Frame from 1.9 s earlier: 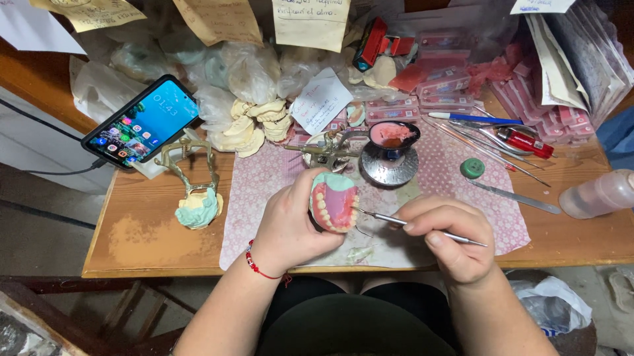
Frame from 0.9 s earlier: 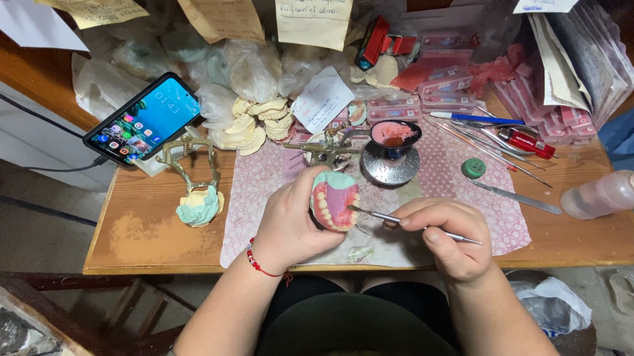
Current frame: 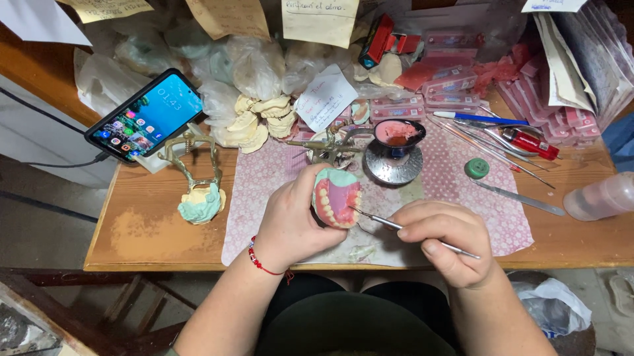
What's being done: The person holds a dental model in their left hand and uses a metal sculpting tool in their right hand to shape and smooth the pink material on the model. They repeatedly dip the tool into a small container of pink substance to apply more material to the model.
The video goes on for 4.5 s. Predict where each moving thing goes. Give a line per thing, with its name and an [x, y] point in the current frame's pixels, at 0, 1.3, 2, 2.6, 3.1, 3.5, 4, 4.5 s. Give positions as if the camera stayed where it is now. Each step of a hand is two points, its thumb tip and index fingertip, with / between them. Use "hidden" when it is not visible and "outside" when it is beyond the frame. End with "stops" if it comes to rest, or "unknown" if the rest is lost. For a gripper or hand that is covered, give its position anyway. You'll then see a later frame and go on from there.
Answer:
metal sculpting tool: [415, 232] [416, 217] [418, 227] [420, 228] [409, 229] [409, 229] [415, 219] [458, 168]
right hand: [427, 247]/[402, 238] [421, 227]/[406, 218] [425, 236]/[407, 229] [428, 239]/[410, 230] [416, 239]/[396, 231] [416, 239]/[398, 231] [424, 228]/[407, 221] [464, 169]/[453, 161]

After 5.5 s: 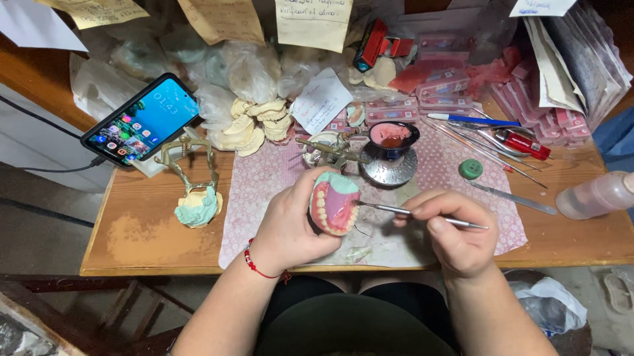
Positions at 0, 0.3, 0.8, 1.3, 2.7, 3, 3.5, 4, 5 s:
metal sculpting tool: [421, 215] [419, 218] [417, 216] [413, 217] [447, 174] [407, 213] [410, 212] [405, 213] [452, 164]
right hand: [428, 225]/[415, 218] [423, 231]/[409, 222] [422, 227]/[409, 220] [419, 229]/[405, 221] [462, 179]/[449, 171] [415, 221]/[404, 215] [421, 221]/[407, 215] [414, 222]/[403, 217] [460, 165]/[451, 159]

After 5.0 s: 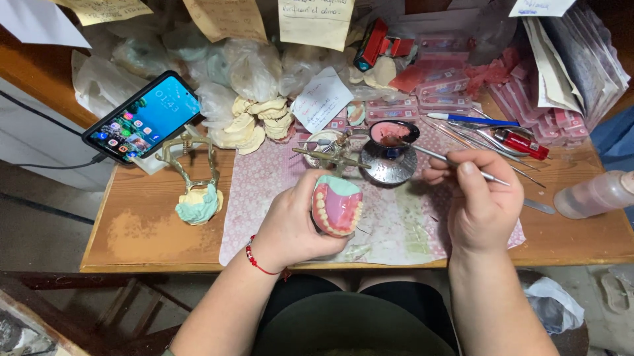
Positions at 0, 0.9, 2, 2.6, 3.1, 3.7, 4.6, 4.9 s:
metal sculpting tool: [454, 163] [410, 207] [450, 160] [434, 195] [407, 223] [412, 219] [415, 232] [408, 233]
right hand: [461, 163]/[452, 158] [424, 216]/[411, 209] [463, 159]/[451, 155] [450, 199]/[435, 194] [415, 234]/[400, 226] [422, 227]/[408, 221] [426, 243]/[411, 236] [419, 245]/[403, 237]

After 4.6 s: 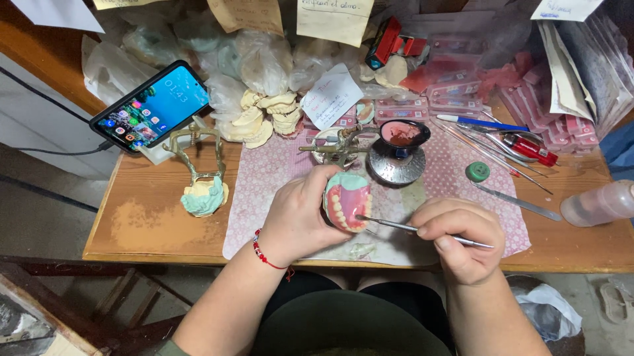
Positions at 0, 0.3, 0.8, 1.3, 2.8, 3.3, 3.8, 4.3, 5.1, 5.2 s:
dental model with pink wax denture on brass articulator arm: [349, 202] [348, 201] [347, 201] [321, 194] [337, 200] stops
metal sculpting tool: [424, 231] [418, 232] [420, 233] [462, 163] [409, 227] [456, 168] [458, 172] [404, 224] [440, 197] [463, 175]
left hand: [354, 228]/[343, 173] [357, 227]/[340, 173] [360, 228]/[339, 173] [352, 232]/[313, 162] [350, 227]/[330, 171] [349, 222]/[325, 173] [351, 227]/[330, 171] stops
right hand: [435, 243]/[419, 235] [429, 244]/[412, 237] [436, 246]/[414, 236] [475, 164]/[465, 158] [418, 240]/[403, 230] [467, 167]/[459, 165] [473, 177]/[463, 173] [410, 236]/[398, 226] [451, 205]/[439, 203] [473, 176]/[464, 172]

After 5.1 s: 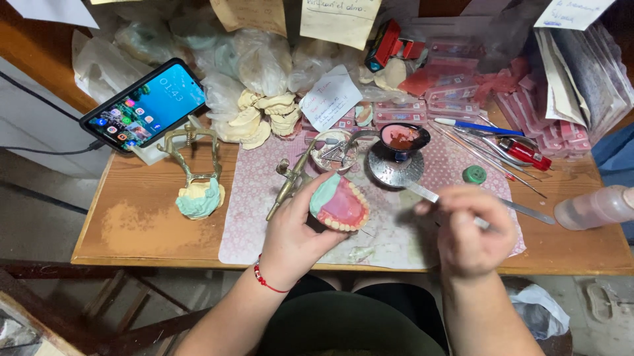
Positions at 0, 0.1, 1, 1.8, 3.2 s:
metal sculpting tool: [441, 202] [463, 179] [414, 226] [413, 237] [420, 223]
left hand: [353, 232]/[334, 171] [351, 232]/[332, 174] [355, 231]/[336, 169] [352, 227]/[334, 167] [342, 228]/[321, 171]
right hand: [451, 210]/[440, 207] [473, 181]/[463, 176] [424, 238]/[411, 227] [423, 250]/[405, 242] [447, 276]/[409, 235]

